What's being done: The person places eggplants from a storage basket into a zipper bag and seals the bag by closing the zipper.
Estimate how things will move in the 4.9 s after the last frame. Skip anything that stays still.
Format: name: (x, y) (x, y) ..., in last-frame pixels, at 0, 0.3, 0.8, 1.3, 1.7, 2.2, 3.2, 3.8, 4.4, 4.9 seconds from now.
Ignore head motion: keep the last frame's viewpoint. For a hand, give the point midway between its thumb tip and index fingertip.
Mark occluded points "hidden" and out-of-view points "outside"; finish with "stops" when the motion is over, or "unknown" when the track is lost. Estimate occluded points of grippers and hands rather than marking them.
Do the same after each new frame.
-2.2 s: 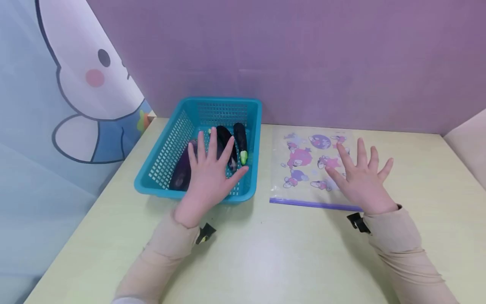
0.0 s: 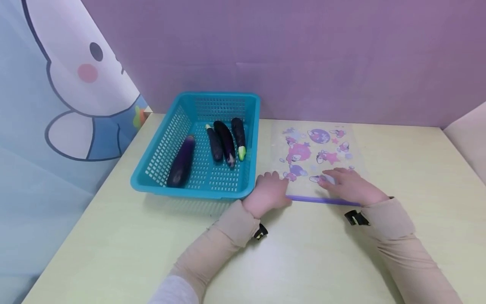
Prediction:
right hand: (319, 177) (319, 178) (320, 181) (319, 191) (319, 190) (319, 190) (333, 187) (335, 179) (337, 162) (343, 159)

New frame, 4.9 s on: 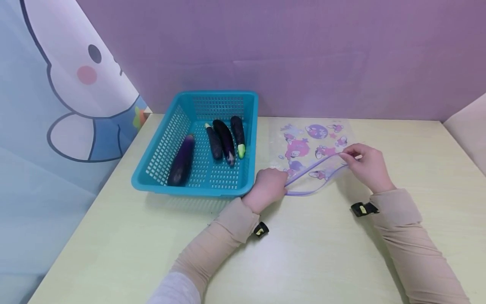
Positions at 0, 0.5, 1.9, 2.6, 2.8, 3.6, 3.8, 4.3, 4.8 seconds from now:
left hand: (284, 186) (285, 185) (298, 180) (297, 173) (291, 169) (263, 143) (257, 143) (253, 131) (240, 121)
right hand: (341, 154) (340, 155) (339, 166) stops

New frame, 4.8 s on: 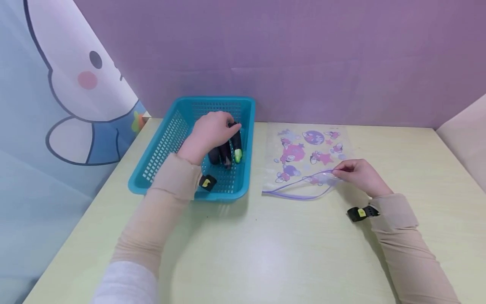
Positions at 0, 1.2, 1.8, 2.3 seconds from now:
left hand: (237, 126) (215, 135) (207, 141) (201, 141)

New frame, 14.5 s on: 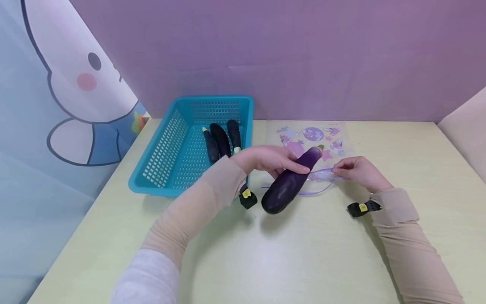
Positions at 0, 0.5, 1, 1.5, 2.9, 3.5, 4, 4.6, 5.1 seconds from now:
large purple eggplant: (291, 182) (288, 190) (290, 195) (291, 201) (305, 203) (317, 196) (316, 183) (318, 178) (321, 175)
left hand: (304, 172) (301, 187) (299, 197) (301, 204) (315, 195) (323, 184) (318, 170) (320, 167) (322, 162)
right hand: (332, 172) (332, 172) (331, 172) (332, 172) (330, 166) (330, 165) (331, 165) stops

